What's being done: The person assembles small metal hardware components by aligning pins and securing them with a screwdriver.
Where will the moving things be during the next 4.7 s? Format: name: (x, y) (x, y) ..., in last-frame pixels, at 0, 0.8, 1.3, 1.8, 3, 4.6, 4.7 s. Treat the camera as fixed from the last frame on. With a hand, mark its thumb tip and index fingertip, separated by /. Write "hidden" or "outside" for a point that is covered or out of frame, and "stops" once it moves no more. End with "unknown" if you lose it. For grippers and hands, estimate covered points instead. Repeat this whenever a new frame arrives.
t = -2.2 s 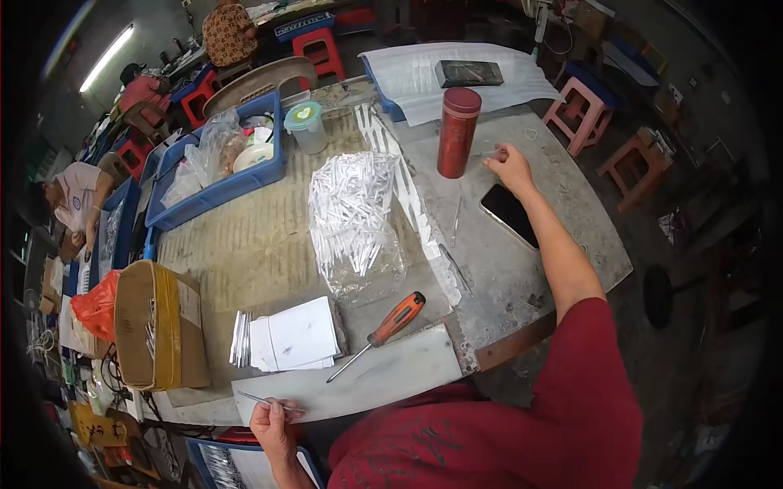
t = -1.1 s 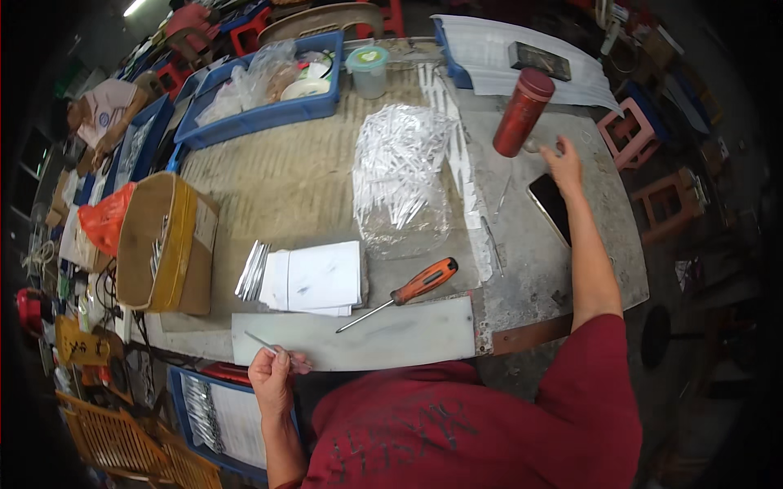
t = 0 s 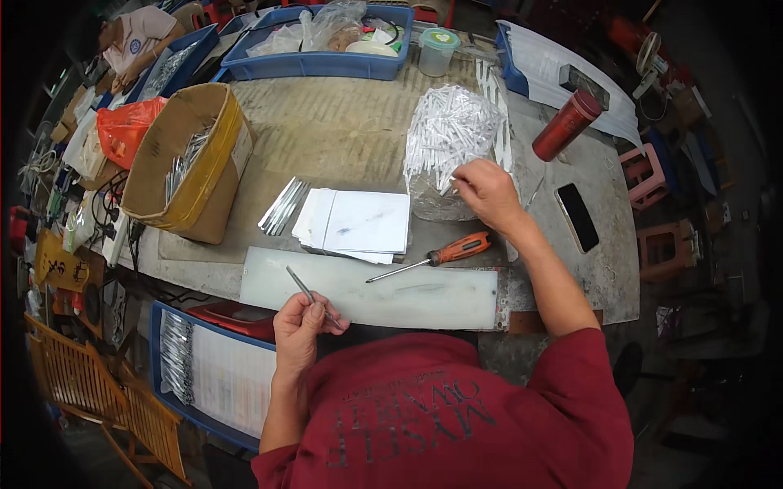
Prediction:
orange-handled screwdriver: (432, 258) (432, 258) (432, 258) (432, 258) (432, 258) (480, 217) (481, 208)
thin metal strip: (308, 295) (359, 250) (373, 260) (356, 257) (367, 257) (367, 223) (368, 224)
narrow white strip: (450, 182) (393, 264) (381, 284) (377, 264) (370, 261) (367, 223) (368, 224)
left hand: (319, 302)/(324, 301) (369, 274)/(374, 263) (373, 286)/(377, 274) (369, 282)/(369, 255) (380, 285)/(376, 253) (344, 239)/(341, 235) (344, 239)/(341, 235)
right hand: (460, 184)/(460, 182) (413, 248)/(412, 243) (395, 289)/(399, 281) (379, 261)/(379, 261) (372, 264)/(375, 268) (469, 247)/(457, 225) (466, 238)/(455, 211)

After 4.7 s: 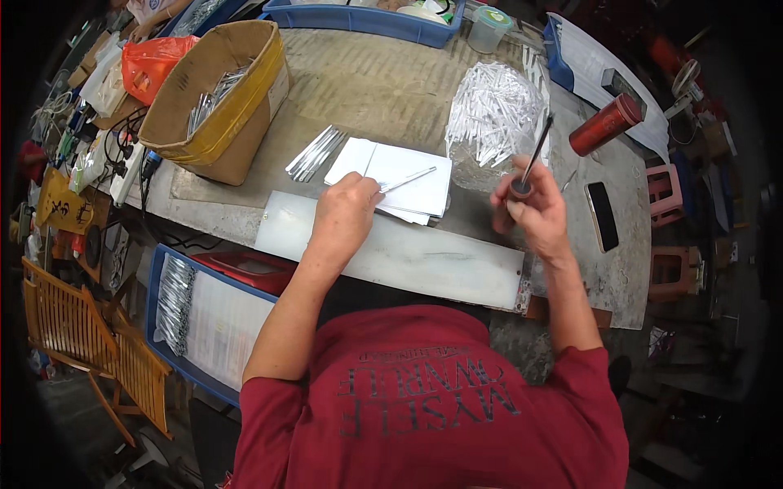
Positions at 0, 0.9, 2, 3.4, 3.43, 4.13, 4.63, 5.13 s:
orange-handled screwdriver: (522, 185) (503, 113) (418, 133) (491, 199) (496, 207) (497, 247) (507, 241) (507, 241)
thin metal strip: (404, 182) (404, 181) (398, 183) (373, 163) (362, 158) (315, 146) (309, 148) (309, 148)
narrow white strip: (404, 182) (403, 181) (397, 183) (372, 163) (360, 159) (314, 146) hidden hidden
left hand: (376, 194)/(375, 190) (373, 195)/(372, 195) (378, 192)/(378, 188) (343, 183)/(341, 179) (332, 180)/(330, 176) (298, 167)/(297, 163) (211, 96)/(209, 89) (236, 123)/(235, 127)
right hand: (504, 211)/(498, 183) (441, 99)/(450, 113) (384, 131)/(399, 139) (480, 207)/(476, 178) (486, 215)/(482, 185) (497, 257)/(504, 237) (503, 249)/(509, 226) (504, 247)/(510, 223)

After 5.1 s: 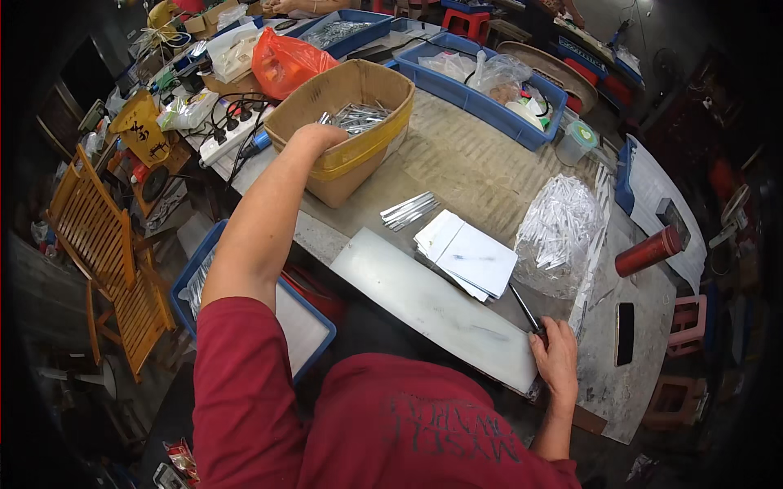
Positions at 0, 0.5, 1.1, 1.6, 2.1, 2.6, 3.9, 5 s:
thin metal strip: hidden (344, 75) (467, 269) (451, 283) (454, 284) (456, 291) (480, 285) (489, 303)
narrow white strip: hidden hidden hidden hidden hidden (554, 266) (486, 293) (490, 302)
left hand: (344, 150)/(339, 153) (350, 91)/(353, 92) (466, 296)/(468, 294) (450, 308)/(453, 308) (452, 308)/(457, 307) (454, 315)/(459, 308) (473, 316)/(483, 291) (472, 327)/(480, 298)
right hand: (535, 338)/(545, 320) (546, 335)/(556, 320) (509, 307)/(514, 299) (544, 265)/(541, 265) (547, 265)/(552, 264) (556, 268)/(559, 267) (485, 303)/(481, 307) (489, 303)/(484, 303)

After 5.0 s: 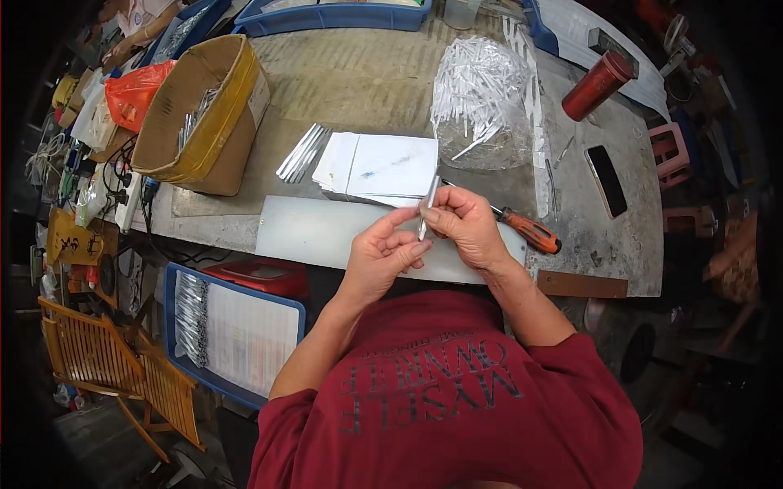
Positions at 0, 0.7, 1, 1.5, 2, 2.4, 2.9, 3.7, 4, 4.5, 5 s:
orange-handled screwdriver: (505, 215) (509, 218) (539, 177) (498, 66) (442, 102) (423, 111) (404, 113) (402, 113) (395, 120) (507, 198) (493, 200)
thin metal strip: (428, 209) (395, 164) (394, 164) (396, 164) (397, 165) (394, 166) (389, 167) (388, 169) (387, 169) (398, 161) (394, 168)
narrow white strip: (429, 208) (395, 164) (394, 164) (396, 164) (396, 165) (394, 166) (388, 168) (387, 170) (386, 170) (397, 161) (394, 169)
left hand: (423, 244)/(418, 208) (367, 182)/(363, 176) (367, 178)/(363, 172) (364, 180)/(363, 177) (363, 180)/(363, 180) (363, 181)/(365, 180) (365, 178)/(367, 173) (364, 180)/(367, 178) (367, 176)/(368, 172) (367, 175)/(366, 173) (362, 183)/(360, 180)
right hand: (426, 210)/(423, 212) (512, 231)/(517, 210) (535, 198)/(529, 174) (448, 63)/(456, 67) (395, 109)/(410, 113) (382, 116)/(397, 117) (371, 122)/(387, 125) (345, 129)/(364, 125) (363, 132)/(377, 130) (512, 209)/(506, 183) (501, 215)/(494, 192)

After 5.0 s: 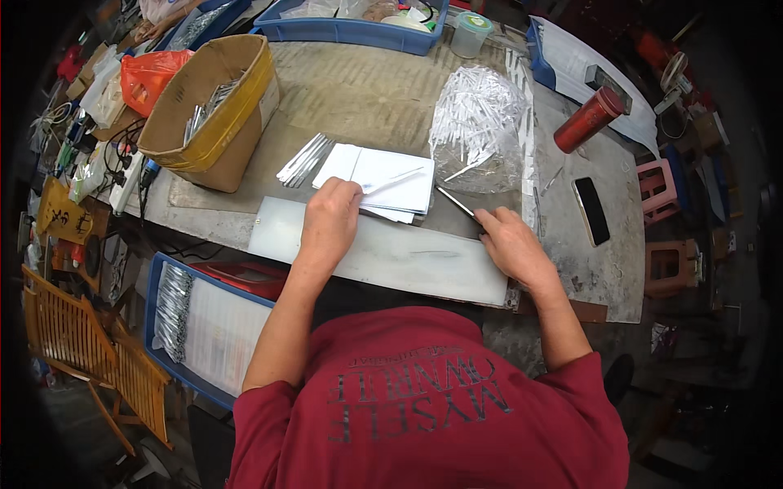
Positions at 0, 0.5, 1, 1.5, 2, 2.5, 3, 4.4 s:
thin metal strip: (390, 183) (298, 156) stops
narrow white strip: (390, 183) (299, 156) (300, 151) hidden hidden hidden hidden hidden
left hand: (358, 194)/(357, 191) (282, 182)/(282, 179) (282, 170)/(282, 169) (214, 121)/(212, 116) (238, 128)/(235, 140) (225, 132)/(230, 132) (233, 119)/(237, 123) (412, 230)/(418, 226)
right hand: (487, 237)/(482, 215) (489, 230)/(491, 207) (491, 222)/(494, 202) (450, 255)/(450, 248) (453, 253)/(451, 247) (444, 253)/(443, 248) (443, 252)/(445, 246) (442, 228)/(439, 225)

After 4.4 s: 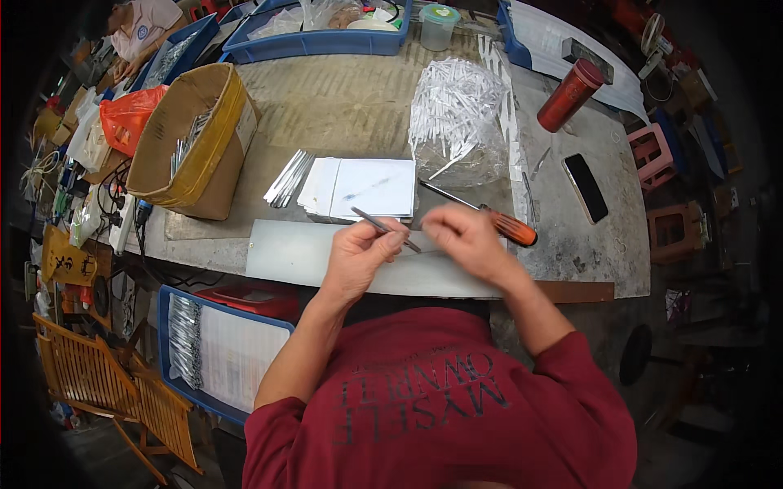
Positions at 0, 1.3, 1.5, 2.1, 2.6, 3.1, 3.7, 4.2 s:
orange-handled screwdriver: (483, 213) (483, 213) (483, 213) (483, 213) (483, 213) (483, 213) (494, 209) (457, 97)
thin metal strip: (385, 230) (391, 214) (391, 216) (394, 221) (398, 223) (413, 224) (375, 190) (378, 189)
narrow white strip: (447, 166) (395, 219) (396, 219) (398, 222) (400, 224) (412, 226) (375, 190) (378, 189)
left hand: (400, 235)/(406, 230) (398, 247)/(392, 210) (398, 249)/(391, 210) (401, 253)/(396, 216) (402, 256)/(393, 211) (391, 252)/(390, 244) (347, 206)/(344, 202) (349, 206)/(346, 203)
right hand: (431, 229)/(429, 225) (401, 222)/(398, 224) (399, 228)/(401, 234) (399, 232)/(404, 240) (401, 231)/(399, 234) (419, 228)/(426, 224) (499, 225)/(497, 201) (418, 106)/(421, 92)

